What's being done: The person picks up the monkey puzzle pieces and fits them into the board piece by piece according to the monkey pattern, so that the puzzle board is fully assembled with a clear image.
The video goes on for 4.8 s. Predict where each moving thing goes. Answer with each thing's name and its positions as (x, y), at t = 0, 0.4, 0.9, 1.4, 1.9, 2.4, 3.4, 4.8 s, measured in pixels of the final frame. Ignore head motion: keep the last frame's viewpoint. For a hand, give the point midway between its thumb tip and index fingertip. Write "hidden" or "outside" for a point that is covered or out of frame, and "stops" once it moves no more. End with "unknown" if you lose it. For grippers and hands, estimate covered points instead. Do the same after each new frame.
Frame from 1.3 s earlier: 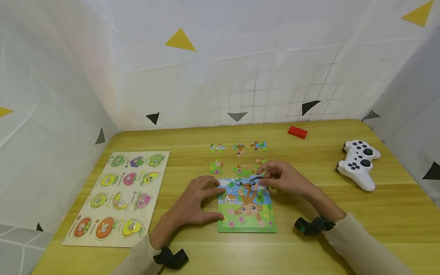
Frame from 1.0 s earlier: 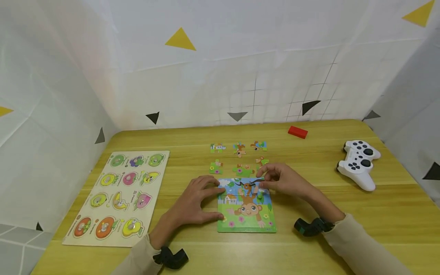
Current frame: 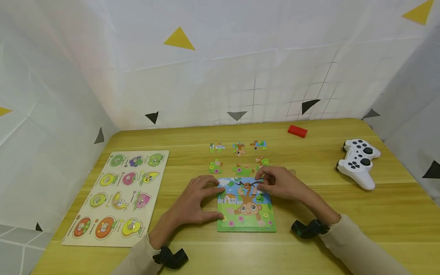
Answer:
right hand: (262, 185) (260, 185) (256, 190) (256, 191) (258, 194) (258, 193) (258, 188) (241, 157)

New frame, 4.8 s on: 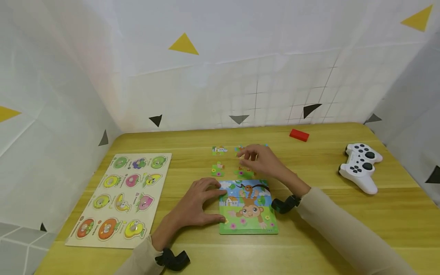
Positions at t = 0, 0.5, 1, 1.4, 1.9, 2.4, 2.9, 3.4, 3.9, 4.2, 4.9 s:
house and fence puzzle piece: (219, 150) (219, 150) (219, 150) (219, 151) (219, 150) (220, 149) (223, 154) (228, 161) (233, 176) (234, 188) (231, 202)
right hand: (243, 160) (232, 153) (227, 149) (224, 150) (224, 150) (226, 147) (229, 150) (235, 158) (241, 172) (241, 185) (237, 201)

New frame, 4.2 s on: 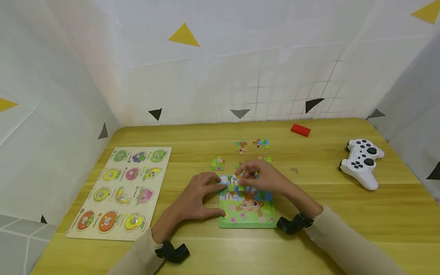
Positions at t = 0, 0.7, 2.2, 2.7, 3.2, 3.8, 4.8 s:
house and fence puzzle piece: (234, 183) (231, 197) stops
right hand: (241, 180) (237, 197) (237, 200) (231, 202) (232, 201) (241, 183) (248, 156)

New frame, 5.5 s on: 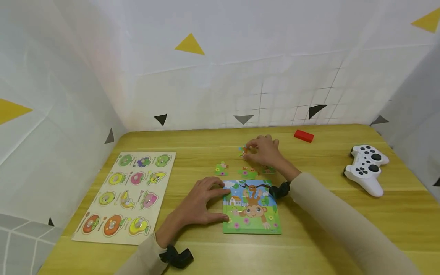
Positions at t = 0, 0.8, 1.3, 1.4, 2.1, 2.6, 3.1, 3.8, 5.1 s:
monkey head centre puzzle piece: (245, 152) (244, 152) (244, 152) (244, 152) (244, 152) (243, 151) (242, 150) (245, 150) (247, 174)
right hand: (249, 152) (247, 152) (248, 152) (248, 152) (249, 151) (248, 151) (250, 147) (254, 147) (258, 172)

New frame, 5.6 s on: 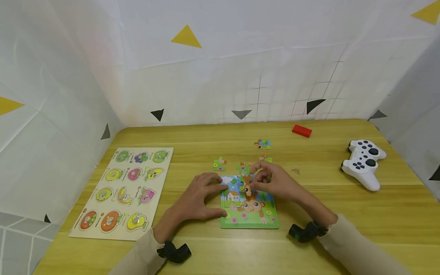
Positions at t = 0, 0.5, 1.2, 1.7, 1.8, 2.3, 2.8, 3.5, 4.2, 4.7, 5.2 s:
monkey head centre puzzle piece: (247, 186) (249, 196) (250, 197) (249, 198) stops
right hand: (256, 181) (256, 195) (254, 197) (249, 200) (249, 200) (247, 200) (247, 202) (253, 187) (262, 170) (271, 154) (274, 147)

